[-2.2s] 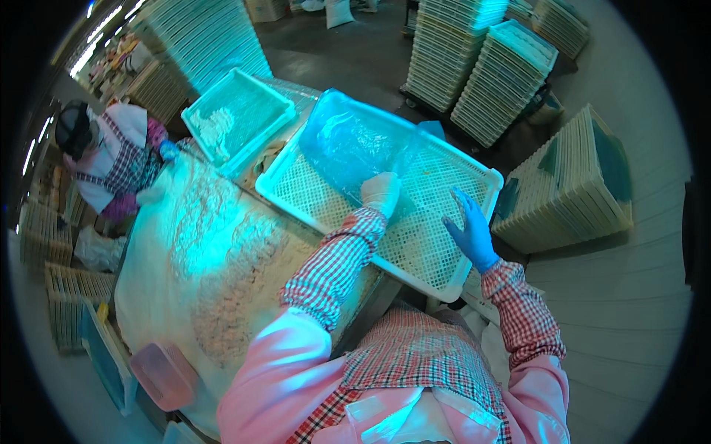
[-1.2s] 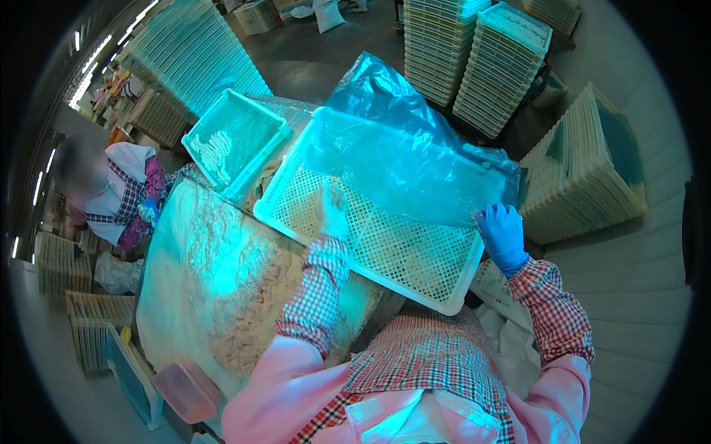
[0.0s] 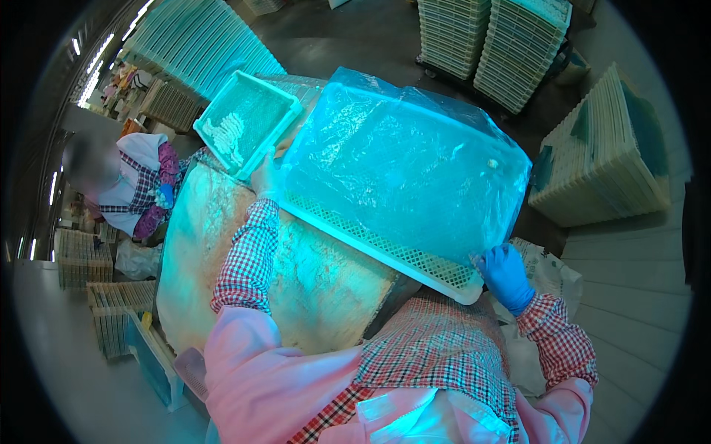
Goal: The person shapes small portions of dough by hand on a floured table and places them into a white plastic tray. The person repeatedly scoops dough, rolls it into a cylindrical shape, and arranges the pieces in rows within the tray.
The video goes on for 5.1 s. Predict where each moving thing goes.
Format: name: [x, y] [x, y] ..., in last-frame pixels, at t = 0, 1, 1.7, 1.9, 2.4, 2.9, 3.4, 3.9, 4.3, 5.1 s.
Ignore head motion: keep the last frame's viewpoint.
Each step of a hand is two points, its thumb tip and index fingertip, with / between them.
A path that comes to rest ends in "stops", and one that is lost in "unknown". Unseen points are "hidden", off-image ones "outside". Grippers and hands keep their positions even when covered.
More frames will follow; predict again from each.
blue plastic liner sheet: [402, 172] [406, 189] [392, 176] stops
flour-coated dough piece: hidden hidden hidden hidden hidden hidden [316, 347] [309, 351] [303, 353] [325, 322]
left hand: [286, 165]/[272, 152] [354, 128]/[337, 113] [334, 122]/[333, 119] [397, 231]/[394, 212] [332, 357]/[319, 356] [289, 354]/[279, 359] [312, 364]/[304, 354] [303, 360]/[294, 353] [303, 358]/[297, 352] [310, 317]/[291, 309]
right hand: [484, 263]/[477, 253] [480, 212]/[489, 163] [484, 187]/[481, 164] [479, 179]/[475, 168] [476, 146]/[468, 139] [326, 264]/[304, 254] [321, 315]/[311, 312] [324, 350]/[310, 356] [309, 292]/[292, 295] [311, 316]/[311, 313]

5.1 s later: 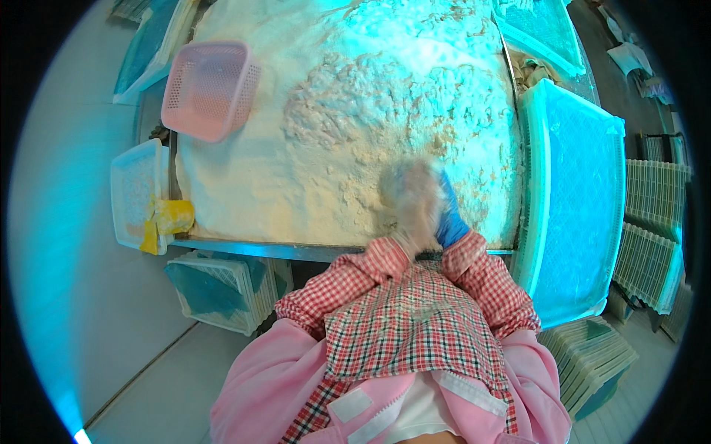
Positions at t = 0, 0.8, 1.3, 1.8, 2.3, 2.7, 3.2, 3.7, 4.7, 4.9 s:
flour-coated dough piece: [424, 200] [444, 203] [404, 193] [435, 194] [465, 168] [442, 211] [431, 202] [572, 142] hidden hidden
left hand: [429, 184]/[422, 155] [385, 181]/[375, 178] [408, 184]/[400, 158] [429, 169]/[420, 142] [393, 188]/[392, 177] [388, 196]/[383, 175] [441, 197]/[442, 164] [367, 183]/[365, 153] [407, 163]/[415, 147] [428, 156]/[428, 130]
right hand: [420, 179]/[411, 171] [432, 208]/[426, 190] [416, 176]/[403, 170] [461, 176]/[441, 159] [463, 160]/[465, 146] [442, 197]/[434, 192] [449, 189]/[424, 171] [575, 136]/[562, 131] [551, 204]/[547, 192] [546, 206]/[547, 189]

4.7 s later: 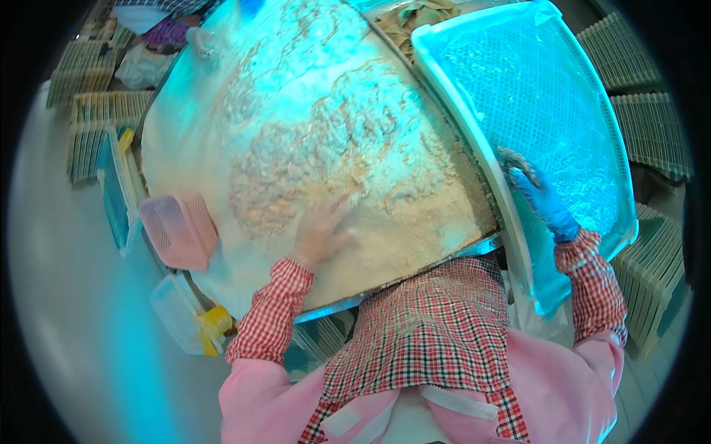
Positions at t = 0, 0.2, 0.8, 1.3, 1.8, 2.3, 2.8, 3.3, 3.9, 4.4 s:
flour-coated dough piece: hidden hidden [341, 217] [343, 222] [351, 225] [368, 227] [366, 224] [384, 234] [402, 206] [399, 219]
left hand: [342, 213]/[339, 195] [359, 192]/[345, 168] [343, 240]/[340, 226] [351, 249]/[342, 233] [360, 234]/[349, 219] [366, 235]/[357, 224] [373, 243]/[362, 229] [398, 232]/[387, 198] [369, 212]/[352, 194] [414, 221]/[405, 193]
right hand: [512, 165]/[504, 150] [499, 179]/[493, 157] [407, 200]/[400, 181] [357, 190]/[353, 177] [417, 166]/[414, 147] [396, 189]/[396, 174] [392, 197]/[366, 195] [399, 219]/[382, 203] [403, 196]/[386, 204] [407, 209]/[392, 199]

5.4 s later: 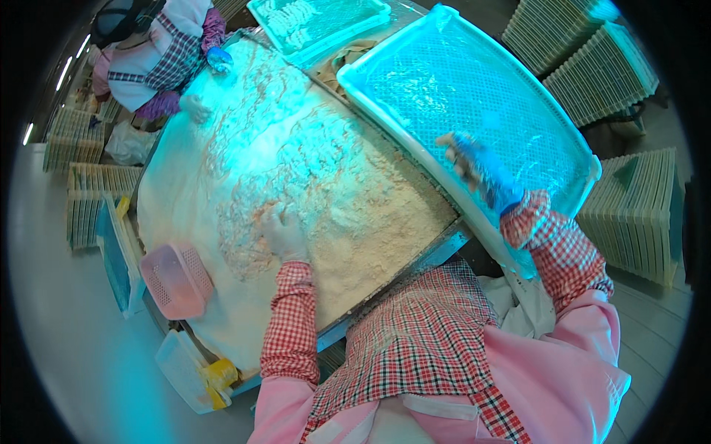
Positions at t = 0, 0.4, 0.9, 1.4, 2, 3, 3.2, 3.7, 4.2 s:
flour-coated dough piece: hidden [277, 209] [334, 245] [336, 245] [345, 256] [334, 249] [347, 255] [374, 248] [359, 250]
left hand: [297, 208]/[282, 202] [299, 209]/[295, 202] [338, 254]/[325, 242] [337, 249]/[323, 237] [336, 238]/[312, 221] [342, 247]/[323, 230] [343, 246]/[329, 224] [369, 231]/[356, 208] [356, 240]/[340, 224]
right hand: [452, 136]/[438, 147] [462, 146]/[456, 140] [355, 236]/[342, 218] [362, 240]/[360, 234] [356, 227]/[339, 231] [343, 239]/[330, 234] [352, 246]/[343, 233] [379, 224]/[361, 217] [363, 234]/[352, 225]

